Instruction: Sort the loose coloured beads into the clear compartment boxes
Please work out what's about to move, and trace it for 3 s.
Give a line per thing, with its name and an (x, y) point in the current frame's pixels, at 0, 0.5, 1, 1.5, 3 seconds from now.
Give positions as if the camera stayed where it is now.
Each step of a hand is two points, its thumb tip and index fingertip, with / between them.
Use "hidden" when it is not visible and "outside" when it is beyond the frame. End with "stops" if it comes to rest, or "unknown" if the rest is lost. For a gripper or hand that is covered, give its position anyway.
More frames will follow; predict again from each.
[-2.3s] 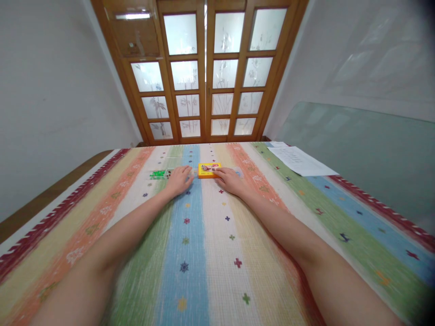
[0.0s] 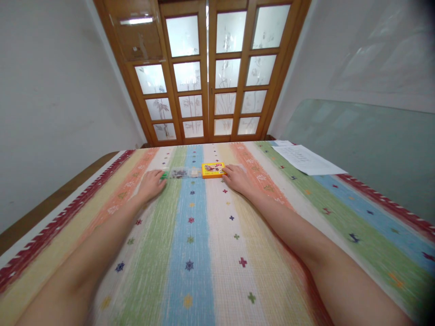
yellow card box: (213, 169) (213, 170) (215, 169) (239, 164) (256, 160)
clear box of green beads: (164, 175) (164, 175) (167, 173) (193, 169) (211, 165)
clear box of dark beads: (179, 173) (179, 173) (181, 173) (207, 168) (224, 164)
clear box of pale beads: (194, 172) (194, 172) (197, 172) (220, 167) (237, 163)
clear box of blue beads: hidden hidden (241, 171) (264, 166) (277, 163)
left hand: (165, 181)/(166, 173) (171, 185)/(168, 173) (177, 185)/(173, 174) (207, 179)/(199, 168) (221, 177)/(218, 164)
right hand: (224, 175)/(222, 171) (223, 176)/(221, 172) (221, 179)/(220, 169) (244, 171)/(245, 164) (254, 168)/(257, 162)

